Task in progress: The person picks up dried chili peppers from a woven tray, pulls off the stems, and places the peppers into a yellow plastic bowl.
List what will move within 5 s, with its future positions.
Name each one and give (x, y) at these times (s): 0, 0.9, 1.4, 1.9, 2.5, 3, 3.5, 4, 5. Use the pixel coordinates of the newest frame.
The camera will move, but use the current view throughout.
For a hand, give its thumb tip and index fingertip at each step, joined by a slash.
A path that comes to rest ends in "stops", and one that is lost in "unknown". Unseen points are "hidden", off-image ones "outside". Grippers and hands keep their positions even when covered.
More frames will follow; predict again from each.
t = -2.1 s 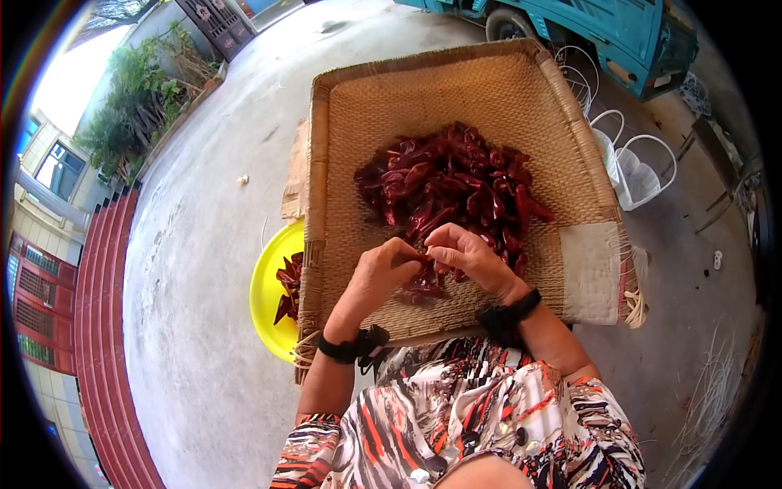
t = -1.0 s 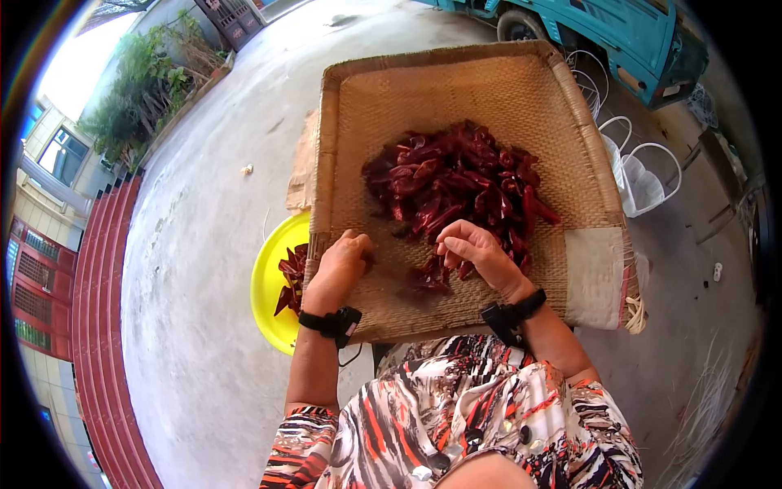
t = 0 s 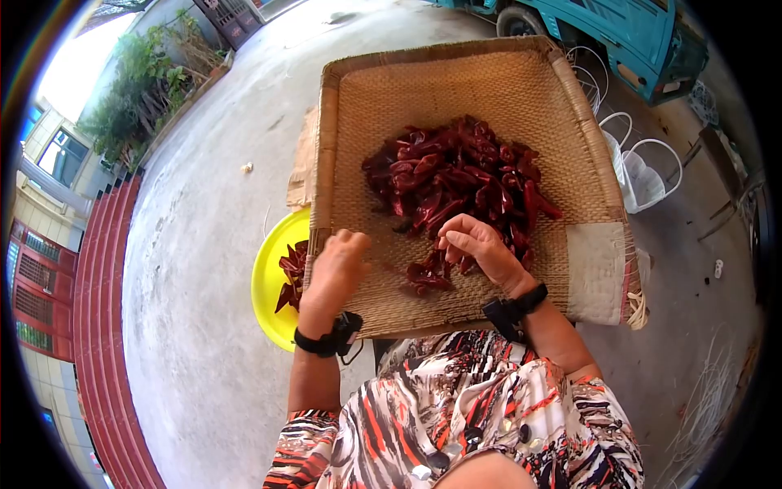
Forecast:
small dried red chili pepper: (380, 246) (432, 256) hidden hidden hidden hidden hidden hidden hidden
small dried red chili pepper: hidden hidden hidden hidden (416, 295) (416, 295) (415, 293) (428, 262) hidden
left hand: (362, 267)/(366, 244) (426, 265)/(419, 257) (303, 236)/(294, 224) (412, 277)/(409, 266) (418, 254)/(416, 252) (282, 247)/(271, 238) (406, 289)/(404, 275) (420, 279)/(415, 271) (329, 241)/(319, 225)
right hand: (450, 234)/(442, 236) (440, 252)/(434, 246) (441, 243)/(435, 235) (441, 249)/(435, 242) (433, 265)/(430, 259) (438, 253)/(435, 252) (452, 232)/(445, 233) (435, 263)/(433, 256) (482, 207)/(477, 199)

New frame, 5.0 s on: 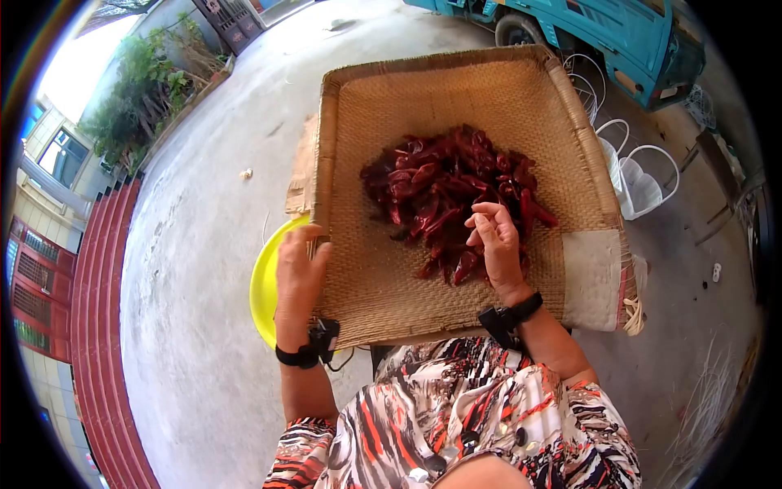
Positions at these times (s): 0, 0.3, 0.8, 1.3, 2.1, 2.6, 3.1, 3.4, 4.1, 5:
dried red chili pepper: hidden hidden (447, 238) (296, 232) hidden hidden hidden hidden hidden hidden
dried red chili pepper: hidden hidden hidden hidden (449, 256) (313, 240) hidden hidden hidden hidden
left hand: (329, 248)/(319, 233) (427, 239)/(422, 224) (440, 242)/(441, 245) (291, 240)/(287, 239) (443, 260)/(445, 255) (308, 244)/(301, 241) (411, 260)/(406, 249) (435, 257)/(426, 232) (437, 250)/(440, 256) (443, 250)/(445, 244)
right hand: (479, 216)/(474, 208) (481, 215)/(475, 209) (456, 231)/(452, 222) (473, 249)/(470, 238) (456, 249)/(456, 244) (455, 247)/(444, 231) (449, 249)/(443, 239) (446, 239)/(442, 232) (455, 231)/(452, 219) (449, 237)/(444, 234)

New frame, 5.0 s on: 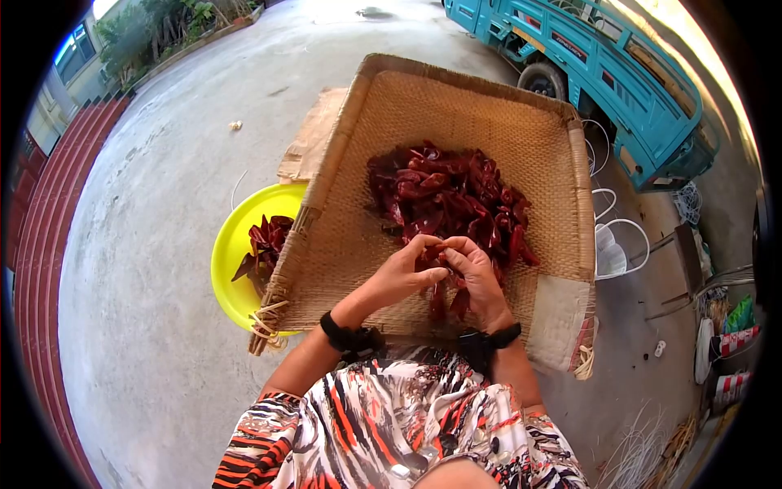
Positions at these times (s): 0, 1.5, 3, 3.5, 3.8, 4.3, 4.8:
dried red chili pepper: (431, 256) (466, 286) hidden hidden hidden hidden hidden
dried red chili pepper: hidden hidden (426, 263) (321, 206) hidden hidden hidden
slender dried red chili pepper: hidden hidden hidden hidden (438, 237) (430, 246) (319, 183)
left hand: (441, 259)/(442, 253) (474, 290)/(460, 295) (424, 249)/(422, 256) (306, 196)/(300, 198) (335, 214)/(329, 196) (424, 255)/(423, 244) (326, 198)/(309, 181)
right hand: (448, 248)/(444, 244) (507, 230)/(486, 233) (434, 271)/(435, 262) (454, 254)/(450, 234) (451, 244)/(449, 237) (456, 248)/(451, 238) (435, 264)/(432, 249)

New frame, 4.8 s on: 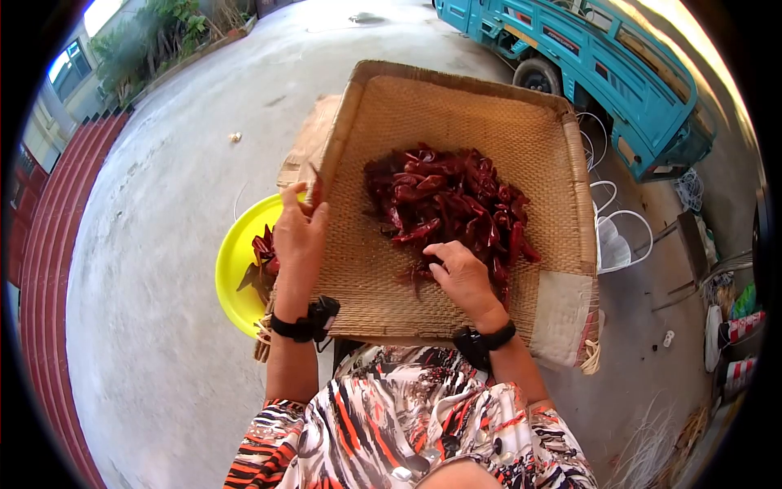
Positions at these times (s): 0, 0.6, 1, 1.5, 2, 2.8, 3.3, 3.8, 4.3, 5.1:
dried red chili pepper: hidden hidden hidden hidden (428, 254) (284, 236) hidden hidden hidden hidden
dried red chili pepper: hidden hidden hidden hidden hidden (394, 262) (405, 255) (380, 241) hidden hidden
left hand: (323, 205)/(306, 189) (407, 259)/(414, 233) (405, 255)/(399, 250) (296, 220)/(285, 210) (425, 266)/(428, 245) (274, 227)/(266, 221) (409, 262)/(402, 246) (365, 231)/(362, 228) (321, 215)/(315, 201) (408, 242)/(417, 242)
right hand: (435, 265)/(431, 250) (435, 261)/(438, 248) (437, 264)/(438, 251) (435, 251)/(439, 238) (443, 261)/(441, 251) (407, 273)/(408, 250) (412, 267)/(411, 248) (463, 237)/(463, 226) (512, 236)/(518, 224) (497, 237)/(504, 224)

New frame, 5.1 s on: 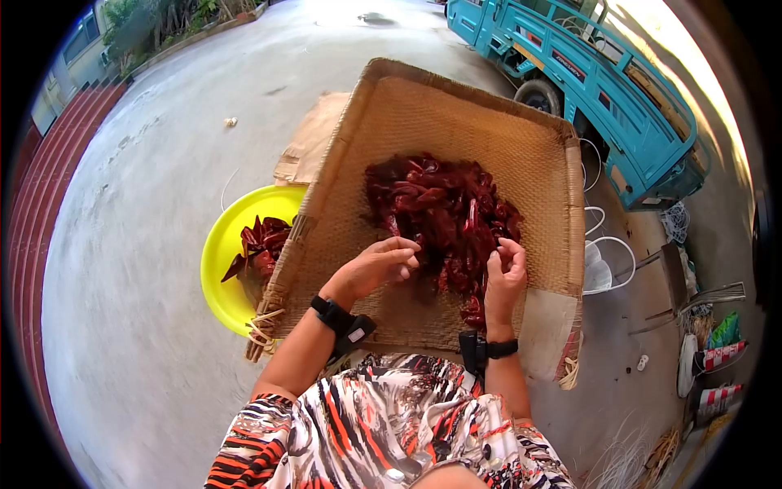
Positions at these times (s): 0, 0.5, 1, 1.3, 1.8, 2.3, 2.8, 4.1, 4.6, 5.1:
wide dried red chili pepper: hidden (419, 257) (333, 208) hidden hidden hidden hidden hidden hidden hidden
small dried red chili pepper: hidden hidden (358, 283) (358, 283) (366, 270) (350, 215) hidden hidden hidden hidden
dried red chili pepper: hidden hidden hidden hidden hidden hidden (520, 269) (443, 281) hidden hidden
dried red chili pepper: hidden hidden hidden hidden hidden hidden hidden hidden (504, 271) (449, 264)
left hand: (408, 249)/(416, 249) (419, 257)/(422, 265) (342, 217)/(353, 195) (372, 221)/(379, 213) (369, 288)/(369, 272) (335, 200)/(343, 191) (306, 197)/(316, 189) (423, 280)/(426, 286) (300, 199)/(315, 189) (416, 260)/(425, 253)
right hand: (494, 253)/(501, 240) (442, 264)/(446, 247) (464, 254)/(459, 245) (460, 257)/(456, 249) (459, 258)/(454, 251) (514, 251)/(515, 243) (515, 270)/(524, 262) (468, 261)/(461, 253) (497, 274)/(509, 263) (467, 274)/(469, 262)

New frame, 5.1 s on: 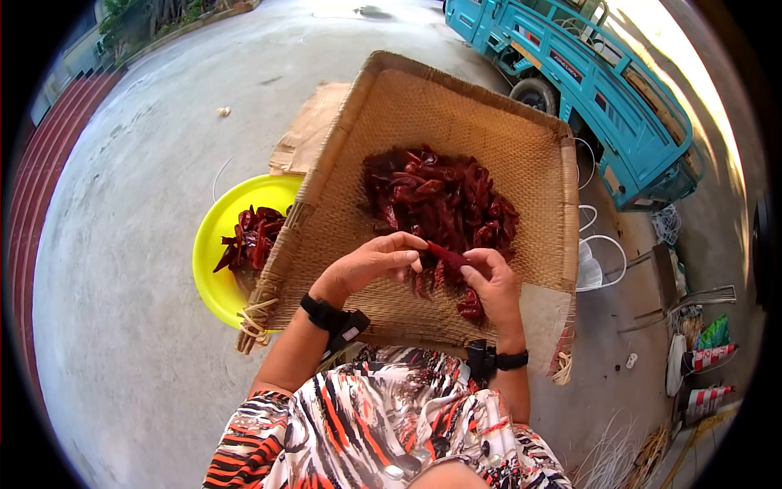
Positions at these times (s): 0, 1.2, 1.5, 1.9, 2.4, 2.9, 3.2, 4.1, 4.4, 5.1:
dried red chili pepper: (447, 257) (315, 175) hidden hidden hidden hidden hidden hidden hidden hidden
dried red chili pepper: hidden hidden (503, 260) (515, 260) (435, 273) (314, 200) hidden hidden hidden hidden
wide dried red chili pepper: hidden hidden hidden hidden hidden hidden (486, 273) (448, 265) (434, 272) (274, 187)
left hand: (414, 252)/(423, 246) (313, 195)/(321, 181) (330, 195)/(341, 176) (409, 247)/(419, 240) (420, 256)/(427, 264) (318, 199)/(341, 196) (327, 193)/(359, 184) (419, 255)/(430, 251) (420, 259)/(425, 258) (303, 192)/(319, 169)
right hand: (465, 267)/(467, 255) (500, 263)/(504, 253) (498, 265)/(507, 255) (512, 262)/(518, 257) (440, 283)/(439, 265) (521, 253)/(522, 245) (483, 278)/(494, 261) (460, 270)/(460, 256) (449, 278)/(445, 262) (509, 269)/(508, 264)

